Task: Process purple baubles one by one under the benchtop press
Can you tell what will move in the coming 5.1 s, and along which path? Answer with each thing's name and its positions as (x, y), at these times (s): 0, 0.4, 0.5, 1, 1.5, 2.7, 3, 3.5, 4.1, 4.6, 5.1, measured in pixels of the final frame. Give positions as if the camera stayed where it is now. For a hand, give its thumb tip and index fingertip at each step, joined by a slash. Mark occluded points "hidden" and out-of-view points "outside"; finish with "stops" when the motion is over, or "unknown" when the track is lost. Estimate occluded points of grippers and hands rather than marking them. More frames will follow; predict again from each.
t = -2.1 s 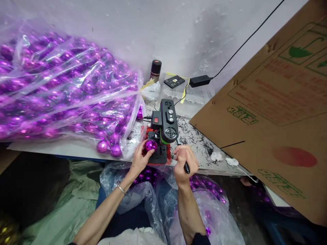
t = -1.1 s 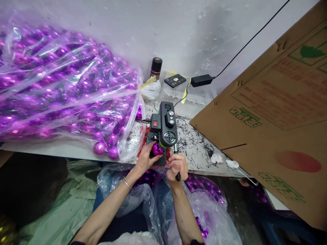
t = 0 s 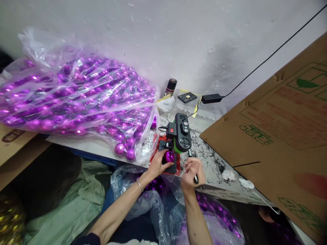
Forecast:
purple bauble: (169, 157) (161, 180) hidden hidden hidden hidden hidden hidden hidden hidden hidden
purple bauble: hidden hidden hidden hidden hidden (156, 154) (155, 154) (162, 153) (170, 157) stops
press lever with black grip: (195, 178) (195, 177) (195, 177) (193, 178) (193, 179) (194, 178) (194, 178) (203, 171) (202, 173) (193, 178) (188, 178)
large clear plastic bag of purple baubles: (84, 99) (84, 99) (85, 95) (86, 93) (85, 95) (112, 99) stops
left hand: (172, 163)/(169, 151) (153, 147)/(156, 142) (149, 138)/(153, 137) (139, 131)/(128, 113) (130, 131)/(125, 119) (156, 150)/(154, 148) (152, 146)/(151, 149) (166, 156)/(160, 148) (173, 164)/(169, 153) stops
right hand: (194, 161)/(184, 169) (192, 161)/(184, 171) (192, 162)/(184, 171) (191, 163)/(183, 172) (190, 164)/(182, 172) (191, 163)/(182, 171) (191, 163)/(182, 171) (199, 154)/(189, 166) (198, 157)/(187, 167) (192, 165)/(182, 171) (190, 169)/(179, 172)

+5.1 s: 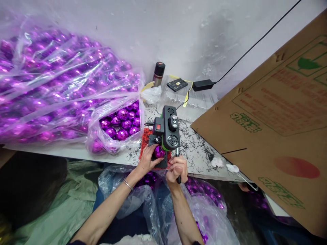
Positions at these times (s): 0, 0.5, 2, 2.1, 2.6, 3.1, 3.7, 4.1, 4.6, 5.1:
purple bauble: hidden hidden (133, 141) (141, 147) (155, 149) (159, 151) stops
press lever with black grip: (178, 177) (179, 176) (189, 175) (190, 173) (189, 176) (189, 177) (180, 179) (178, 178) (178, 178) (183, 178)
left hand: (164, 157)/(160, 146) (164, 157)/(161, 145) (126, 138)/(131, 132) (136, 143)/(138, 138) (157, 154)/(153, 144) (160, 157)/(158, 146) stops
right hand: (180, 168)/(169, 170) (179, 166)/(170, 169) (184, 157)/(175, 169) (186, 155)/(176, 168) (184, 159)/(176, 169) (184, 159)/(175, 169) (179, 165)/(169, 170) (179, 168)/(168, 170) (178, 168)/(168, 169) (182, 163)/(172, 169)

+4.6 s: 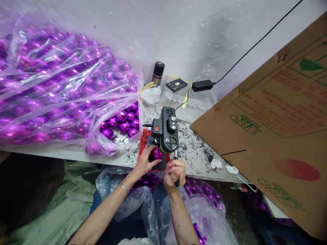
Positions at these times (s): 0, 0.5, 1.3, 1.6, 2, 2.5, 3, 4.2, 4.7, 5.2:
purple bauble: hidden hidden (136, 132) (127, 132) (153, 153) (158, 154) (158, 154) (151, 169) hidden hidden
purple bauble: hidden hidden hidden hidden hidden hidden hidden hidden (122, 124) (150, 150)
press lever with black grip: (177, 180) (181, 181) (181, 180) (184, 180) (190, 178) (187, 180) (177, 181) (182, 179) (181, 179) (185, 180)
left hand: (160, 159)/(157, 147) (160, 158)/(158, 147) (139, 133)/(135, 126) (126, 130)/(126, 124) (156, 155)/(150, 145) (159, 158)/(157, 146) (159, 158)/(156, 146) (136, 149)/(135, 138) (130, 126)/(126, 117) (153, 153)/(149, 141)
right hand: (177, 171)/(167, 172) (181, 166)/(170, 172) (179, 165)/(169, 173) (182, 163)/(171, 173) (186, 159)/(174, 170) (184, 162)/(173, 171) (177, 170)/(166, 172) (180, 164)/(171, 173) (179, 164)/(170, 173) (181, 162)/(172, 172)

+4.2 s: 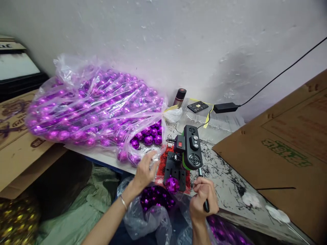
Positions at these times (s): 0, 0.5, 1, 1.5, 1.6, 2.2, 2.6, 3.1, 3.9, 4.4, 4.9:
purple bauble: hidden (149, 138) (171, 166) (177, 171) (177, 171) (179, 172) (178, 171) (178, 171) (164, 187) hidden hidden
purple bauble: hidden hidden hidden hidden hidden hidden hidden hidden hidden (162, 160) (172, 166)
press lever with black grip: (205, 203) (204, 203) (209, 204) (207, 204) (207, 204) (203, 206) (199, 204) (198, 203) (205, 205) (208, 204) (212, 203)
left hand: (157, 163)/(157, 152) (153, 140)/(150, 132) (172, 169)/(168, 158) (176, 176)/(174, 163) (176, 177)/(175, 163) (179, 180)/(176, 165) (179, 179)/(177, 164) (181, 180)/(179, 164) (149, 143)/(152, 136) (164, 161)/(161, 154) (174, 171)/(168, 159)
right hand: (203, 185)/(192, 194) (202, 185)/(192, 194) (205, 183)/(194, 192) (203, 184)/(193, 192) (203, 184)/(193, 191) (201, 188)/(189, 192) (200, 192)/(187, 192) (199, 191)/(188, 193) (202, 186)/(191, 193) (205, 184)/(193, 193) (208, 181)/(196, 191)

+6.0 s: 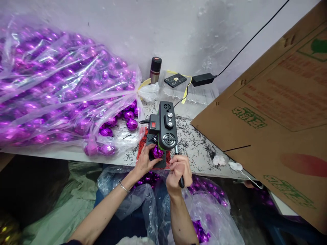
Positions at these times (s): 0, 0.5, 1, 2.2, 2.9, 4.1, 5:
purple bauble: (132, 125) (132, 125) (132, 125) (129, 130) (155, 151) (157, 151) (148, 180)
press lever with black grip: (181, 180) (176, 180) (175, 178) (183, 178) (188, 177) (175, 178) (178, 179)
left hand: (161, 158)/(154, 146) (162, 158)/(155, 147) (161, 158)/(155, 146) (136, 131)/(128, 123) (156, 155)/(155, 144) (159, 155)/(156, 145) (137, 142)/(136, 133)
right hand: (179, 164)/(168, 171) (176, 169)/(165, 171) (175, 169)/(164, 170) (179, 161)/(170, 171) (182, 157)/(172, 168) (175, 167)/(165, 169) (176, 164)/(168, 171)

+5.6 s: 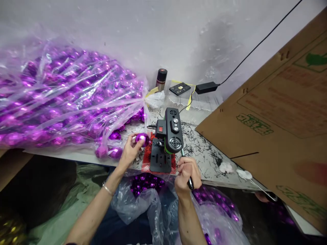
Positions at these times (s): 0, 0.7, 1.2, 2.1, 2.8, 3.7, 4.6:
purple bauble: (142, 140) (161, 154) (163, 156) (163, 157) (163, 158) hidden hidden
purple bauble: hidden hidden hidden hidden hidden (135, 115) (145, 153)
press lever with black grip: (190, 182) (190, 183) (190, 184) (182, 183) (195, 178) (186, 183) (192, 181)
left hand: (144, 138)/(140, 134) (163, 158)/(159, 147) (165, 160)/(162, 150) (167, 162)/(163, 150) (166, 164)/(163, 152) (142, 117)/(137, 112) (146, 153)/(144, 146)
right hand: (187, 165)/(177, 174) (186, 164)/(176, 173) (187, 166)/(176, 173) (181, 173)/(172, 175) (190, 160)/(180, 173) (185, 167)/(174, 176) (188, 162)/(178, 174)

